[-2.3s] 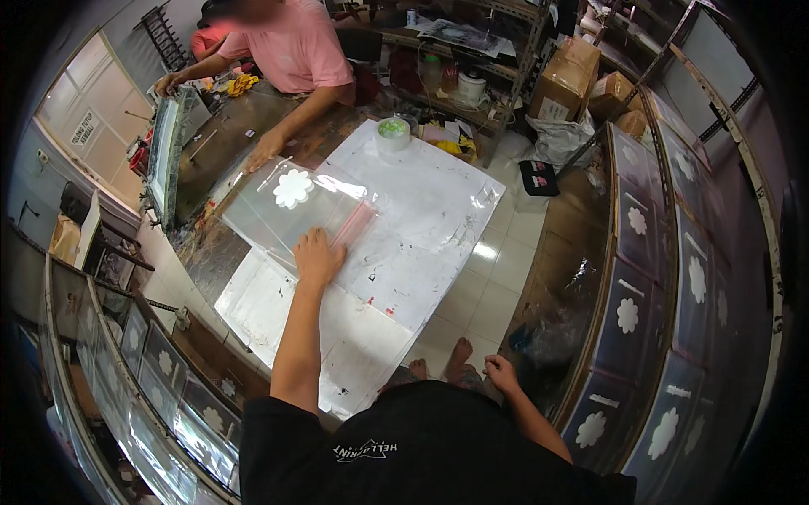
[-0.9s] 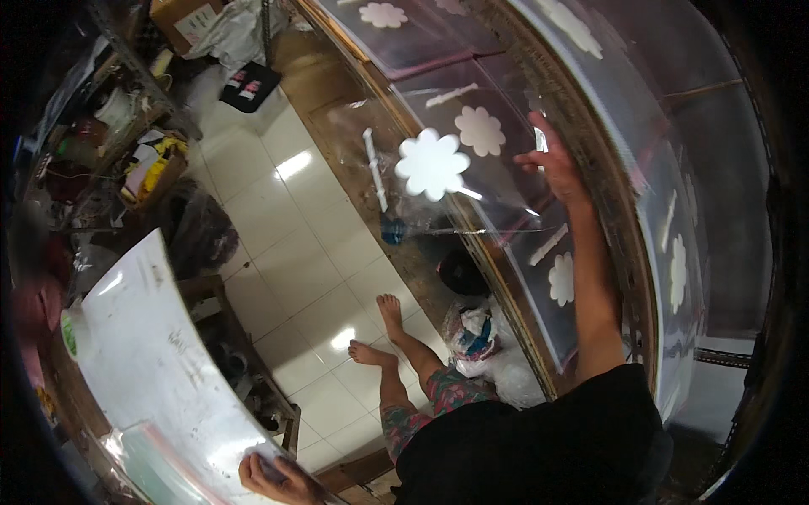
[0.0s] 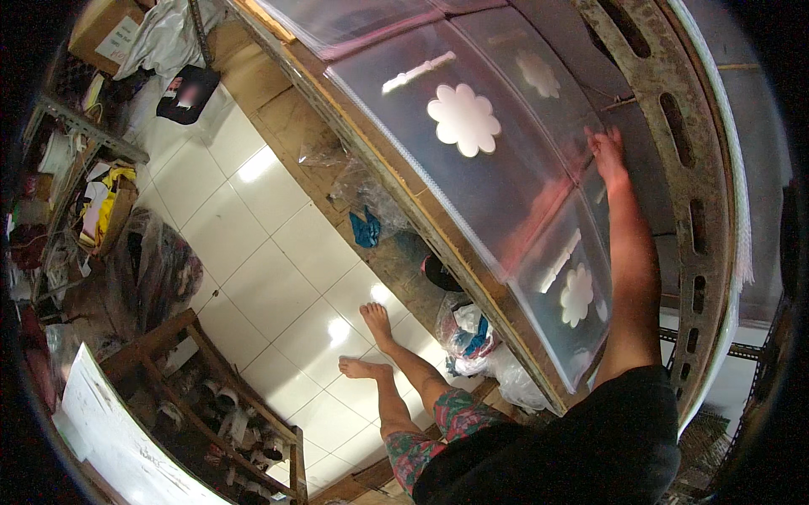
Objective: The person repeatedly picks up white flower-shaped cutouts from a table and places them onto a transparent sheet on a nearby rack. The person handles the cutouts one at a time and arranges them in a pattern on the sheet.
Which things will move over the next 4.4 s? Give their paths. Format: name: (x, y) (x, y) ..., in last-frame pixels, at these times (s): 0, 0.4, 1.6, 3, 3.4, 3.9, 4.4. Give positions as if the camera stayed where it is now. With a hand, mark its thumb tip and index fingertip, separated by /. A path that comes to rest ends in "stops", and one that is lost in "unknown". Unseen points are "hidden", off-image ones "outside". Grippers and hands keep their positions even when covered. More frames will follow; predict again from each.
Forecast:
clear plastic sheet with white flower: hidden hidden hidden outside outside outside (408, 160)
right hand: (595, 139)/(608, 122) (595, 137)/(603, 124) (370, 341)/(356, 333) (394, 415)/(387, 405) outside/(313, 499) (390, 400)/(347, 372) (514, 155)/(506, 126)

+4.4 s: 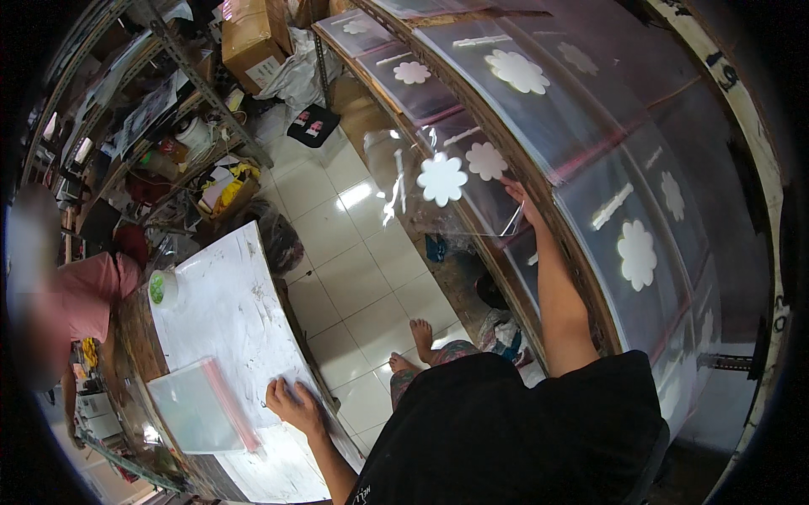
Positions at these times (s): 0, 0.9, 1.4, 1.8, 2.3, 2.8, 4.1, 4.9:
clear plastic sheet with white flower: (455, 182) (488, 171) stops
clear plastic sheet with white flower: hidden hidden hidden hidden hidden (136, 459) (249, 459) (397, 413)
left hand: (295, 386)/(279, 380) (293, 389)/(278, 384) (292, 388)/(277, 383) (293, 385)/(277, 380) (303, 380)/(287, 375) (303, 454)/(285, 451) (299, 456)/(287, 448) (400, 456)/(394, 443)
right hand: (517, 183)/(515, 166) (531, 212)/(525, 206) (526, 218)/(525, 213) (512, 223)/(509, 220) (472, 260)/(470, 249) (409, 360)/(406, 353) (438, 375)/(437, 369) (453, 365)/(437, 342)

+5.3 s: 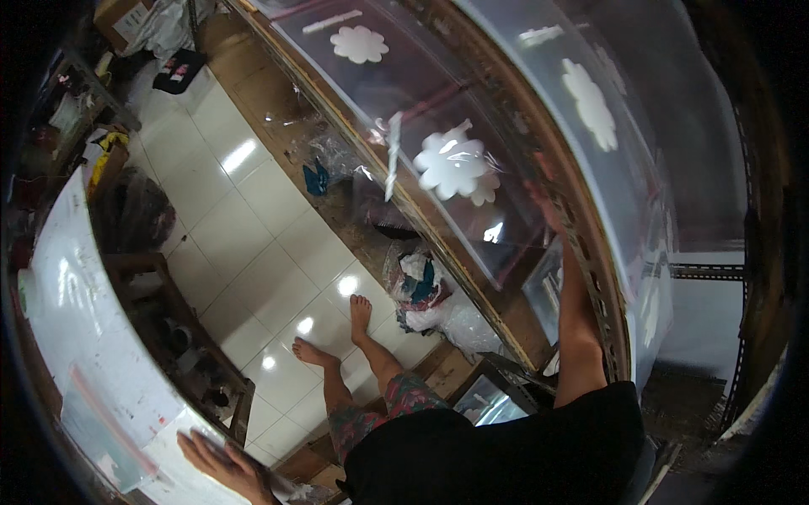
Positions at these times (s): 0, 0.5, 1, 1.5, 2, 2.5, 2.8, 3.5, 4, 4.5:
clear plastic sheet with white flower: (465, 170) (539, 140) (541, 140) (541, 140) (528, 133) hidden hidden hidden hidden hidden
clear plastic sheet with white flower: hidden hidden hidden hidden hidden hidden hidden hidden (146, 493) outside
right hand: (535, 193)/(538, 164) (579, 189)/(587, 175) (578, 185)/(586, 175) (582, 192)/(587, 182) (559, 198)/(562, 194) (382, 266)/(372, 266) (286, 326)/(277, 317) (309, 324)/(301, 317) (331, 340)/(328, 332) (253, 433)/(237, 417)

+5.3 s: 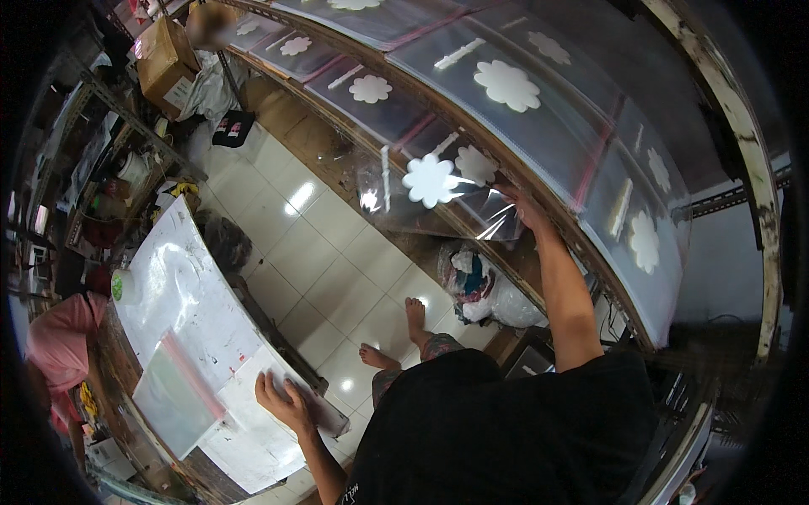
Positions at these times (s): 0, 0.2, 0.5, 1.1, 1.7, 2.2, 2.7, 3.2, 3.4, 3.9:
clear plastic sheet with white flower: (446, 187) (474, 170) (471, 178) (471, 180) (477, 177) stops
left hand: (286, 382)/(268, 374) (287, 381)/(270, 374) (286, 382)/(269, 375) (286, 382)/(267, 376) (286, 379)/(268, 373) (290, 382)/(271, 374) (268, 445)/(250, 447) (267, 446)/(250, 447) (266, 446)/(249, 448) (217, 448)/(195, 458)
right hand: (501, 194)/(500, 176) (522, 202)/(526, 189) (526, 209)/(533, 198) (530, 211)/(536, 201) (514, 224)/(512, 219) (433, 227)/(430, 223) (357, 297)/(359, 295) (382, 315)/(381, 309) (375, 318)/(373, 311) (406, 315)/(405, 310)

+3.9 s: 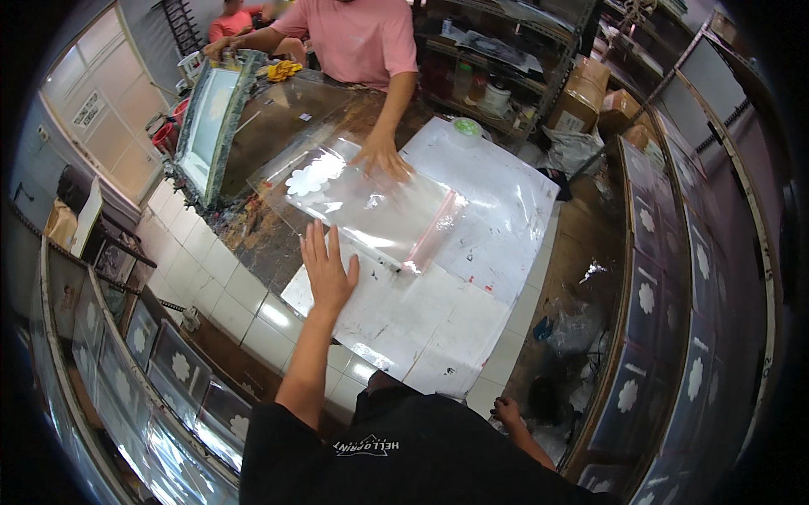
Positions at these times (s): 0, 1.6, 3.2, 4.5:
clear plastic sheet with white flower: (331, 188) (576, 467) (586, 496) (594, 493)
left hand: (351, 259)/(333, 230) (457, 335)/(464, 320) (461, 338)/(452, 306) (344, 298)/(335, 269)
right hand: (494, 401)/(494, 399) outside/(575, 501) (619, 499)/(621, 498) (461, 424)/(461, 422)

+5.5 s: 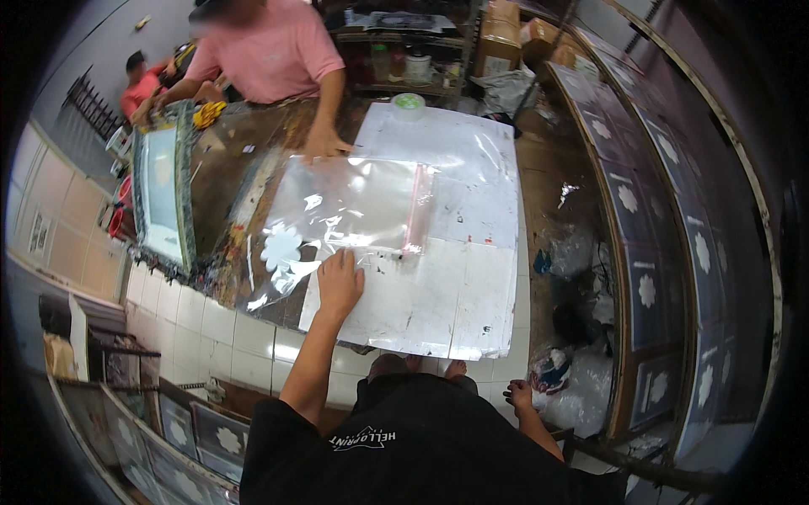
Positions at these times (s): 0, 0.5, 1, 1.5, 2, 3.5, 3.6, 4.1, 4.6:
clear plastic sheet with white flower: (305, 252) (433, 295) (511, 337) (691, 450) hidden hidden hidden hidden hidden
left hand: (358, 271)/(351, 252) (464, 342)/(470, 336) (542, 388)/(549, 385) (607, 429)/(625, 412) (575, 405)/(581, 400) (530, 404)/(533, 402) (531, 403)/(535, 401) (473, 375)/(481, 368) (346, 311)/(346, 290)
right hand: (511, 383)/(510, 381) (530, 346)/(520, 334) (549, 349)/(549, 337) (713, 454)/(718, 439) unknown

